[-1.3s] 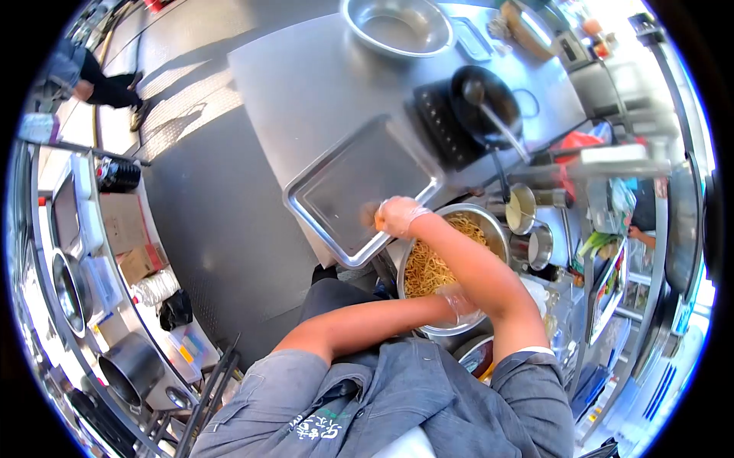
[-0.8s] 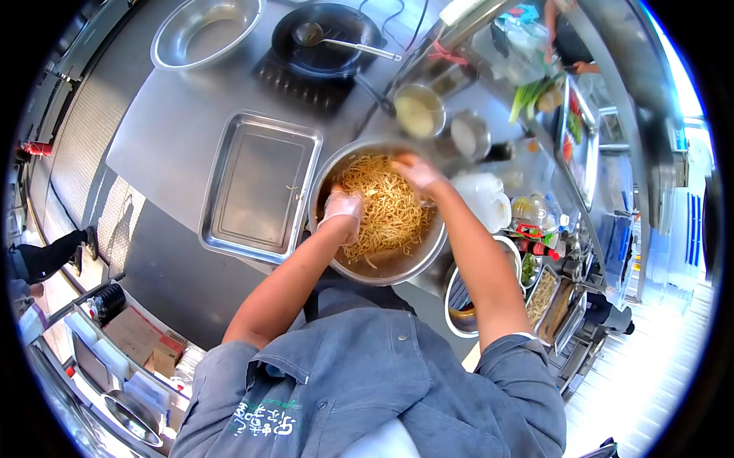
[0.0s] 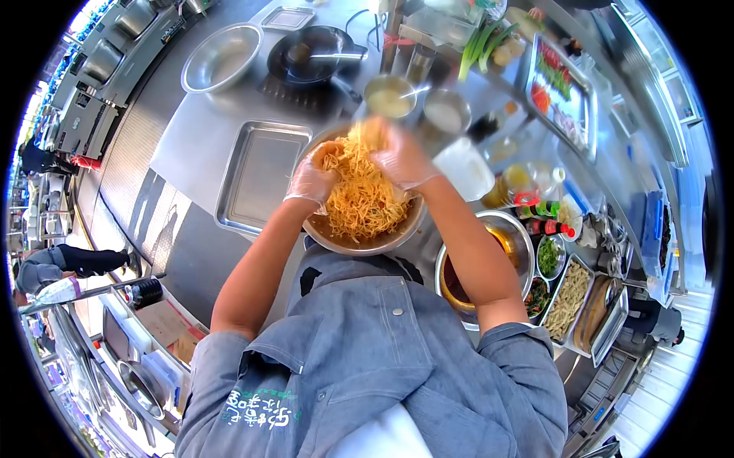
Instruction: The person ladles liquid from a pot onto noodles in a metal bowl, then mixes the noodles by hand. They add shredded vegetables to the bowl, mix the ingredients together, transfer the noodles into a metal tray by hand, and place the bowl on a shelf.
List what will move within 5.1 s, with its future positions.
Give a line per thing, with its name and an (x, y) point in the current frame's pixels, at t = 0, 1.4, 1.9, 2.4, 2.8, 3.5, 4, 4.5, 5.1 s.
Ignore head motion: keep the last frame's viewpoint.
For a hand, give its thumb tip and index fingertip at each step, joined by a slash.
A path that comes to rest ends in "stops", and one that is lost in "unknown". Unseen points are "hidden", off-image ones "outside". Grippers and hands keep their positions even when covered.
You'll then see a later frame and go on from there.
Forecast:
bunch of yellow noodles: (361, 185) (361, 190) (356, 191) (356, 184) (362, 180) (362, 189) (358, 187) (358, 171) (350, 179)
left hand: (334, 168)/(334, 143) (350, 163)/(354, 167) (334, 161)/(325, 160) (331, 163)/(334, 154) (317, 182)/(318, 173) (343, 168)/(346, 171) (347, 164)/(341, 161) (344, 159)/(349, 152) (336, 177)/(328, 171)
right hand: (367, 151)/(367, 125) (362, 157)/(360, 158) (366, 151)/(371, 138) (343, 143)/(352, 127) (331, 137)/(341, 109) (364, 160)/(363, 159) (360, 161)/(360, 166) (360, 149)/(393, 132) (368, 181)/(378, 170)

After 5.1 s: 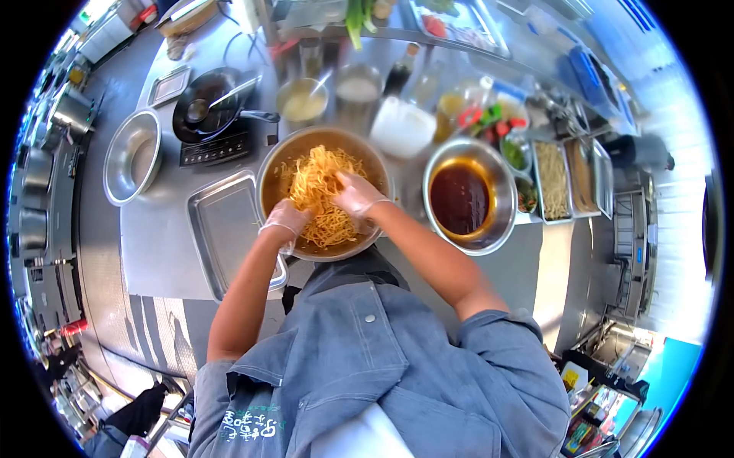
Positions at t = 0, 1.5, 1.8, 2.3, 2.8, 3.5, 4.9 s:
bunch of yellow noodles: (321, 197) (331, 203) (330, 207) (324, 196) (335, 192) stops
handful of shredded carrot: (434, 25) (434, 25) (434, 25) (434, 25) (434, 25) (434, 25) (450, 18)
left hand: (316, 209)/(304, 207) (294, 216)/(291, 196) (295, 206)/(292, 202) (301, 214)/(299, 210) (334, 197)/(333, 194) (359, 174)/(352, 175) (332, 200)/(327, 204)
right hand: (343, 195)/(345, 180) (328, 206)/(330, 197) (322, 175)/(319, 181) (346, 163)/(323, 180) (352, 155)/(357, 154) (449, 113)/(444, 107) (443, 23)/(443, 23)

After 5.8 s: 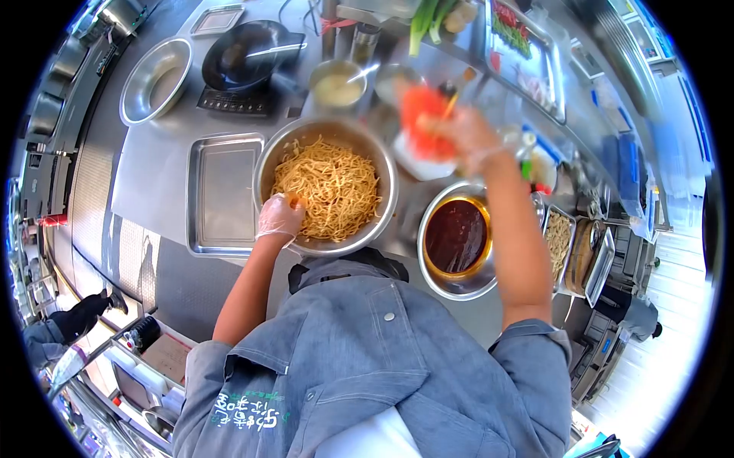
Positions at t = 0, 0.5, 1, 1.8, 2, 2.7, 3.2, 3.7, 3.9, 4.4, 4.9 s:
handful of shredded carrot: (427, 121) (322, 177) (322, 177) (322, 177) (322, 177) (322, 177) (322, 177) (322, 177) (322, 177) (322, 177) (321, 183)
small handful of shredded carrot: (495, 62) (495, 62) (495, 62) (495, 62) (495, 62) (500, 56) (498, 53) (491, 44) (516, 51) (368, 154) (336, 174)
left hand: (305, 200)/(296, 201) (287, 188)/(287, 169) (311, 206)/(304, 207) (357, 167)/(347, 169) (367, 170)/(356, 172) (345, 169)/(335, 172) (336, 172)/(327, 174) (321, 176)/(313, 177) (309, 182)/(303, 183) (275, 200)/(271, 184) (306, 183)/(306, 177)
right hand: (416, 123)/(414, 124) (326, 180)/(331, 173) (372, 150)/(370, 148) (525, 54)/(518, 44) (519, 44)/(518, 40) (518, 60)/(513, 53) (494, 23)/(497, 35) (494, 25)/(497, 26) (525, 29)/(529, 29) (358, 150)/(359, 145) (325, 169)/(337, 158)

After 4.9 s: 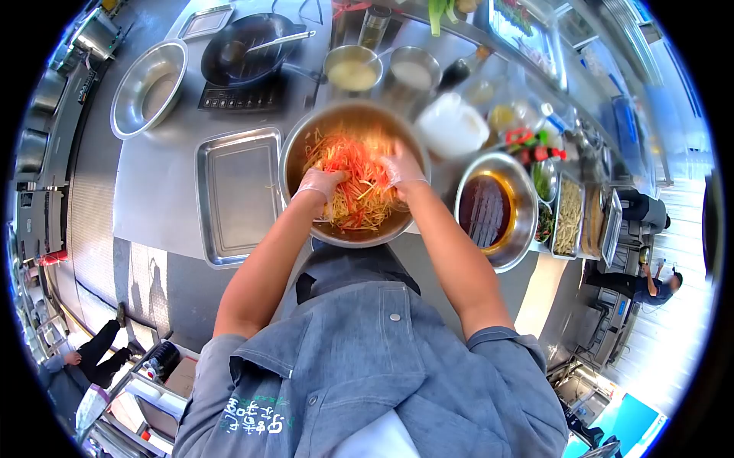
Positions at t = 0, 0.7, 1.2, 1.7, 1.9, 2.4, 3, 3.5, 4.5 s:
bunch of yellow noodles: (356, 183) (351, 182) (351, 177) (351, 179) (354, 179) (351, 179) (355, 159) (350, 178) (350, 178)
handful of shredded carrot: (354, 174) (349, 197) hidden hidden hidden hidden hidden hidden hidden
left hand: (348, 172)/(344, 167) (340, 170)/(323, 155) (312, 160)/(312, 156) (339, 164)/(339, 160) (341, 165)/(334, 154) (343, 193)/(336, 176) (397, 168)/(384, 168) (405, 158)/(391, 160) (384, 157)/(373, 164)
right hand: (370, 155)/(377, 143) (371, 158)/(373, 160) (380, 162)/(376, 152) (367, 159)/(368, 152) (370, 175)/(372, 162) (387, 176)/(388, 166) (408, 165)/(396, 155) (555, 22)/(548, 24) outside/(535, 4)

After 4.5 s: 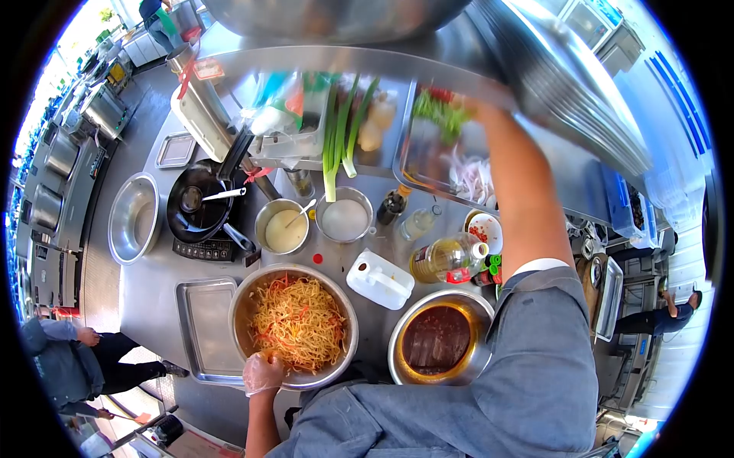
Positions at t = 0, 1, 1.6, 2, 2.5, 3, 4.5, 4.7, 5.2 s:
handful of green vegetable strips: (443, 113) (409, 280) (267, 402) (270, 360) (260, 358) (297, 348) hidden hidden hidden
left hand: (276, 355)/(272, 357) (251, 370)/(250, 367) (255, 378)/(253, 371) (247, 366)/(239, 349) (251, 355)/(248, 344) (249, 335)/(243, 322) (252, 364)/(250, 357) (258, 351)/(263, 350) (266, 385)/(254, 369)
right hand: (457, 90)/(463, 95) (408, 269)/(388, 267) (262, 400)/(271, 389) (282, 365)/(295, 345) (262, 361)/(276, 341) (281, 326)/(288, 310) (269, 336)/(278, 317) (252, 336)/(263, 319) (259, 380)/(247, 349)

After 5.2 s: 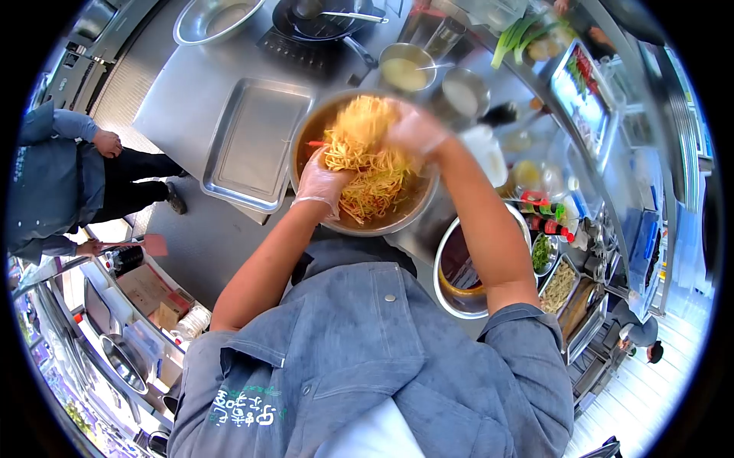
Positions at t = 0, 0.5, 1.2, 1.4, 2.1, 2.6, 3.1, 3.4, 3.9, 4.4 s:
bunch of yellow noodles: (367, 158) (359, 168) (374, 165) (381, 164) (429, 108) (279, 24) (141, 88) (185, 119) (178, 128) (201, 129)
left hand: (347, 172)/(339, 151) (340, 167)/(330, 166) (365, 155)/(358, 130) (382, 149)/(375, 129) (415, 85)/(412, 60) outside (138, 83)/(157, 63) (199, 138)/(204, 124) (190, 164)/(192, 156) (203, 169)/(205, 159)
right hand: (375, 145)/(373, 110) (375, 155)/(375, 131) (374, 139)/(370, 122) (385, 134)/(376, 126) (448, 61)/(421, 62) outside (145, 66)/(163, 64) (179, 97)/(189, 93) (180, 104)/(197, 89) (213, 129)/(216, 114)

